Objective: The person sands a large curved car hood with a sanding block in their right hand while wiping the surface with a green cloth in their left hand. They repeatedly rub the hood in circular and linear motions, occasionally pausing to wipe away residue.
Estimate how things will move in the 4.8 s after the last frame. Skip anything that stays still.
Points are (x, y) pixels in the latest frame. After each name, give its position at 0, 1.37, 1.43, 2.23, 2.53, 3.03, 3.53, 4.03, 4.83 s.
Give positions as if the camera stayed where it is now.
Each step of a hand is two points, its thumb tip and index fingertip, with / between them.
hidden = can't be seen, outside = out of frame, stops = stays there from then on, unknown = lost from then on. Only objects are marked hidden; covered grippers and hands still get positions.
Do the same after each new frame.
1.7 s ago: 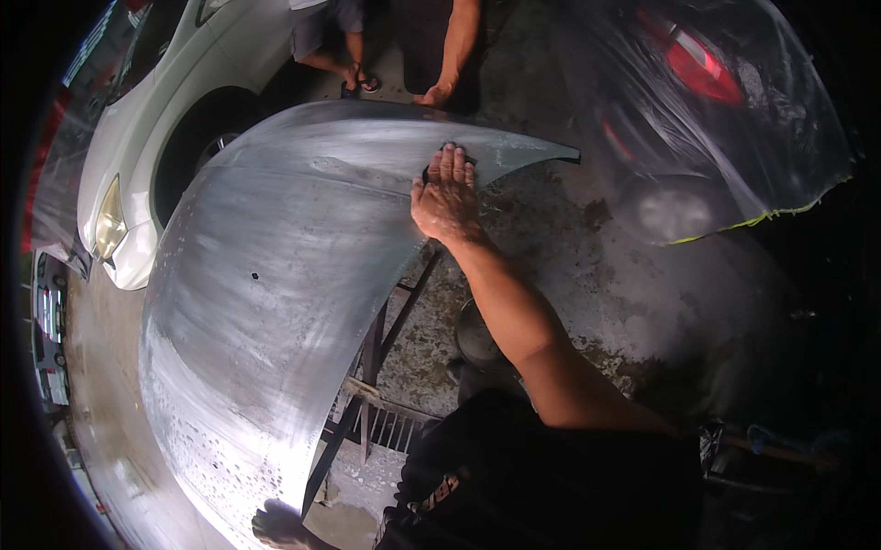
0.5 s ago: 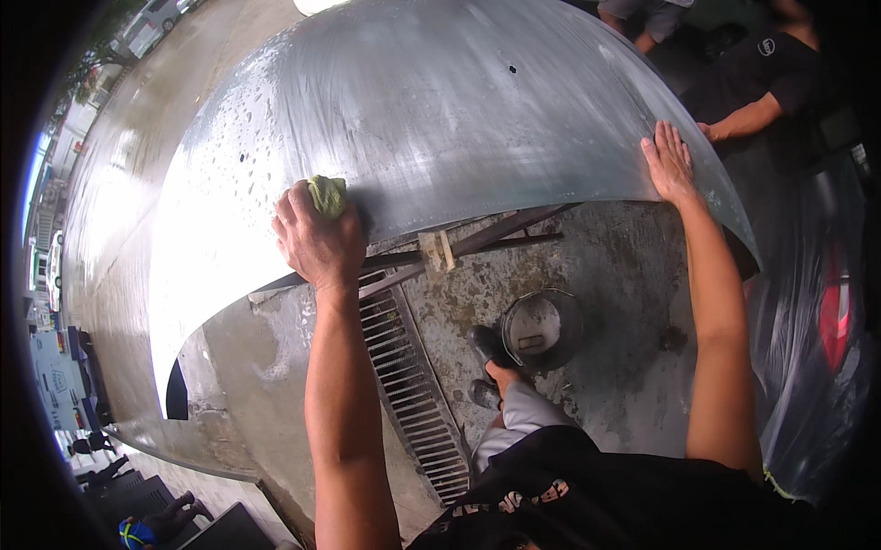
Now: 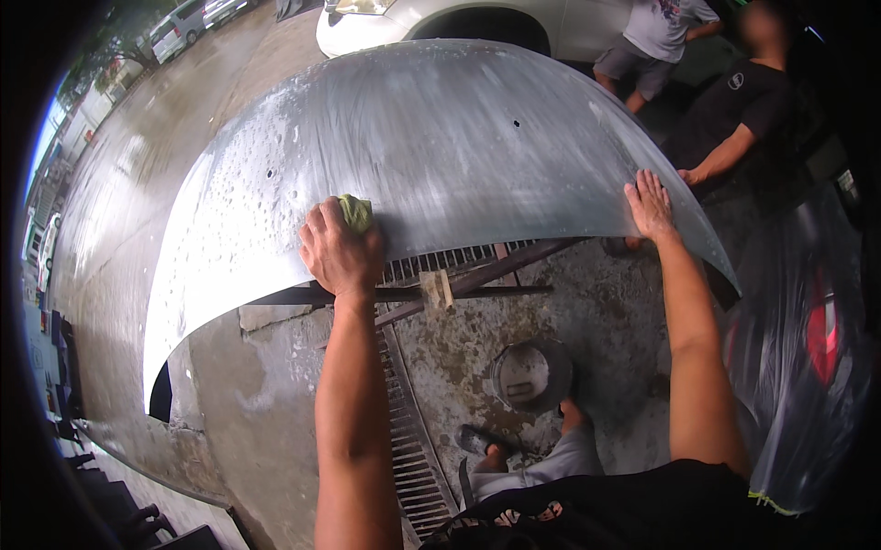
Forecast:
green cloth: (355, 213) (325, 257) (321, 262) (322, 259) (310, 264) (313, 255) (311, 249) (313, 258) (290, 276)
black sanding block: hidden hidden hidden (606, 146) (621, 161) (645, 187) (558, 75) (636, 152) (653, 163)
left hand: (364, 223)/(337, 202) (335, 260)/(311, 245) (333, 264)/(308, 250) (332, 259)/(306, 247) (323, 262)/(295, 249) (327, 253)/(297, 241) (322, 245)/(295, 235) (327, 255)/(298, 248) (313, 273)/(307, 269)
right hand: (626, 186)/(643, 170) (509, 87)/(514, 76) (496, 71)/(503, 63) (597, 161)/(591, 130) (519, 57)/(526, 56) (631, 210)/(628, 176) (544, 68)/(556, 66) (628, 150)/(630, 138) (644, 162)/(647, 159)

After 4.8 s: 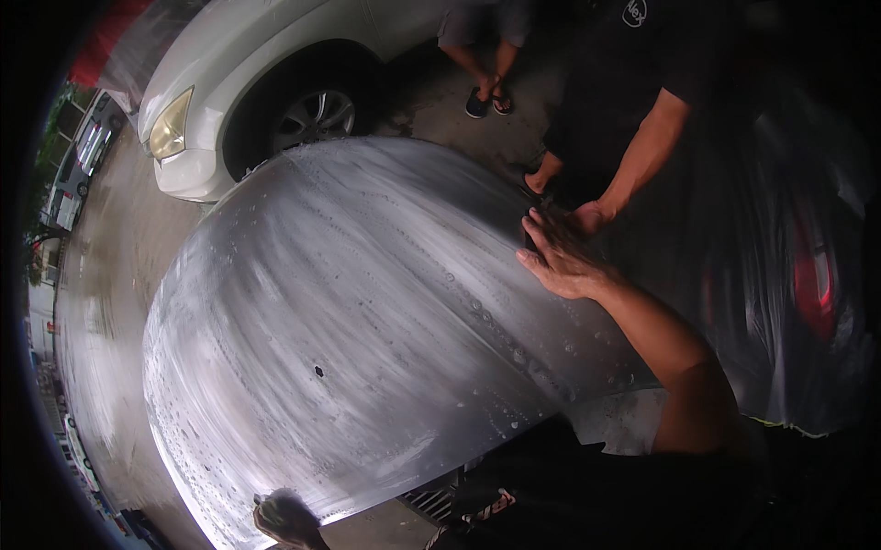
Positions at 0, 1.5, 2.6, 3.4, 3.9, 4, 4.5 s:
black sanding block: (537, 234) (412, 246) (295, 229) (333, 312) (286, 232) (282, 223) (300, 224)
right hand: (519, 254)/(529, 219) (407, 298)/(391, 227) (287, 273)/(284, 213) (340, 363)/(318, 295) (241, 223)/(261, 175) (266, 262)/(277, 204) (288, 261)/(292, 204)

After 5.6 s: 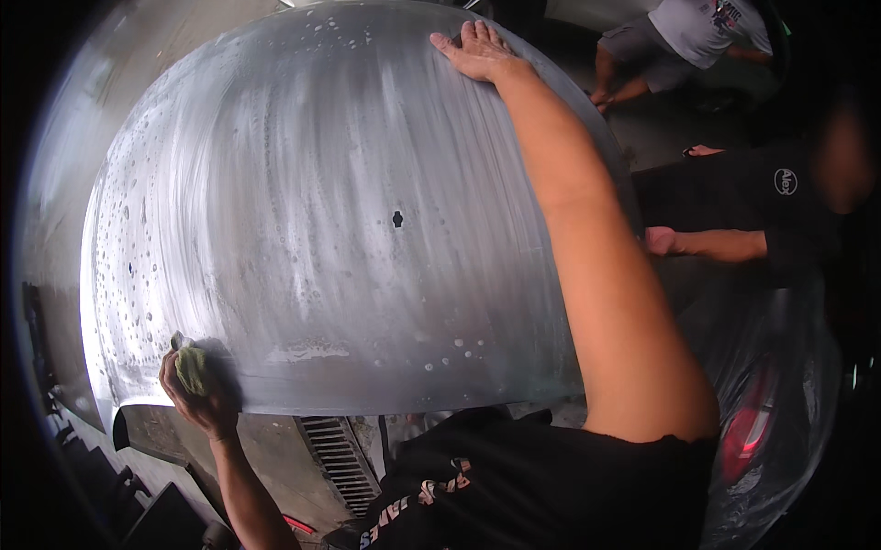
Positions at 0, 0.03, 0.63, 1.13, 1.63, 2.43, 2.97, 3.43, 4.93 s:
green cloth: (190, 367) (192, 369) (198, 340) (197, 349) (192, 344) (198, 365) (189, 359) (185, 364) (192, 375)
black sanding block: hidden hidden (548, 361) (521, 368) (339, 284) (390, 244) (426, 217) hidden (330, 128)
left hand: (202, 364)/(178, 357) (200, 361)/(176, 354) (205, 334)/(182, 328) (205, 346)/(182, 336) (202, 340)/(178, 331) (210, 362)/(184, 353) (194, 352)/(175, 346) (194, 358)/(174, 351) (203, 368)/(177, 362)
right hand: (428, 57)/(464, 33) (422, 43)/(461, 22) (521, 411)/(539, 338) (512, 406)/(495, 356) (331, 352)/(311, 294) (342, 51)/(359, 27) (409, 261)/(416, 193) (367, 23)/(385, 8) (315, 161)/(326, 114)

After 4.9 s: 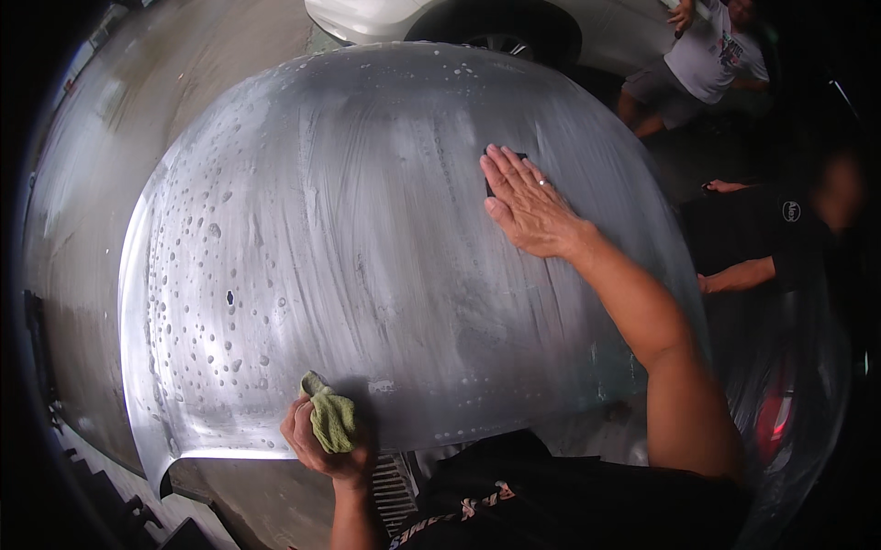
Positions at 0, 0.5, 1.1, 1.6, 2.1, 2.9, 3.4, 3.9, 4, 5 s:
green cloth: (330, 417) (326, 407) (314, 411) (311, 417) (318, 414) (327, 401) (318, 413) stops
black sanding block: (500, 175) (513, 181) (534, 127) (563, 220) (562, 284) (544, 347) (539, 209) (536, 158) (540, 187) (524, 203)
left hand: (345, 408)/(309, 402) (340, 401)/(302, 391) (329, 406)/(290, 393) (323, 414)/(288, 402) (331, 408)/(294, 398) (341, 393)/(304, 383) (329, 410)/(294, 401) stops
right hand: (489, 203)/(488, 159) (501, 203)/(505, 160) (526, 137)/(529, 108) (567, 247)/(556, 203) (563, 322)/(547, 276) (533, 377)/(530, 327) (540, 239)/(530, 196) (537, 188)/(531, 149) (541, 221)/(532, 178) (501, 78)/(511, 64)

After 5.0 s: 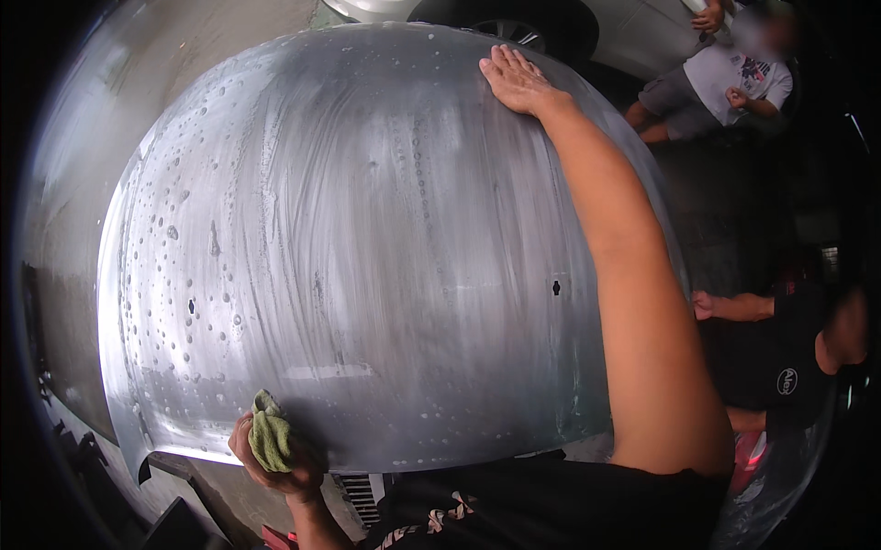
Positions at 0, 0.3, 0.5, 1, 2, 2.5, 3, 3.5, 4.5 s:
green cloth: (268, 434) (275, 426) (283, 421) (280, 431) (288, 422) (294, 436) (291, 410) (286, 432) (353, 459)
black sanding block: (496, 214) (490, 220) (488, 329) (450, 273) (379, 162) (378, 252) (382, 349) (386, 400) (392, 448)
left hand: (284, 433)/(249, 420) (287, 419)/(254, 411) (294, 414)/(261, 404) (298, 425)/(261, 418) (307, 419)/(264, 409) (311, 432)/(269, 422) (309, 409)/(267, 397) (301, 425)/(261, 416) (356, 460)/(335, 453)
right hand: (482, 65)/(496, 50) (464, 263)/(471, 201) (473, 386)/(468, 322) (398, 57)/(421, 39) (341, 203)/(358, 148) (295, 103)/(319, 69) (373, 414)/(357, 352) (354, 70)/(379, 47) (386, 432)/(378, 435)

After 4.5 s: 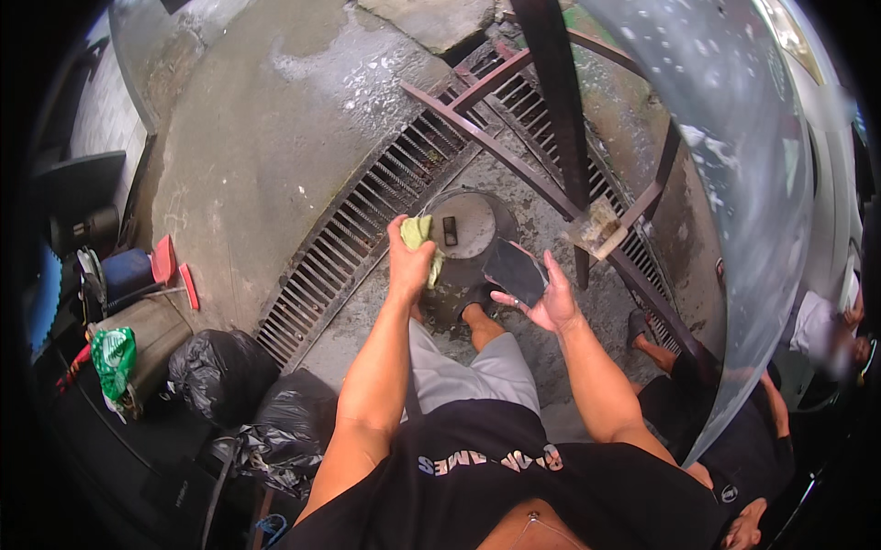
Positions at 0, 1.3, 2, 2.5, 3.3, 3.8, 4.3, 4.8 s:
green cloth: (420, 241) (485, 235) (769, 319) (787, 316) (777, 373) (773, 136) (739, 151) (739, 164)
black sanding block: (515, 272) (509, 241) (763, 396) (745, 174) (752, 263) (740, 359) (794, 268) (800, 213)
left hand: (426, 244)/(405, 215) (484, 237)/(479, 218) (776, 336)/(787, 289) (769, 344)/(765, 310) (766, 391)/(763, 375) (753, 185)/(774, 141) (724, 198)/(751, 124) (708, 237)/(765, 143)
right hand: (544, 252)/(508, 245) (513, 232)/(518, 217) (755, 411)/(772, 386) (703, 173)/(739, 145) (723, 253)/(759, 246) (719, 356)/(742, 338) (787, 250)/(796, 244) (784, 202)/(792, 185)

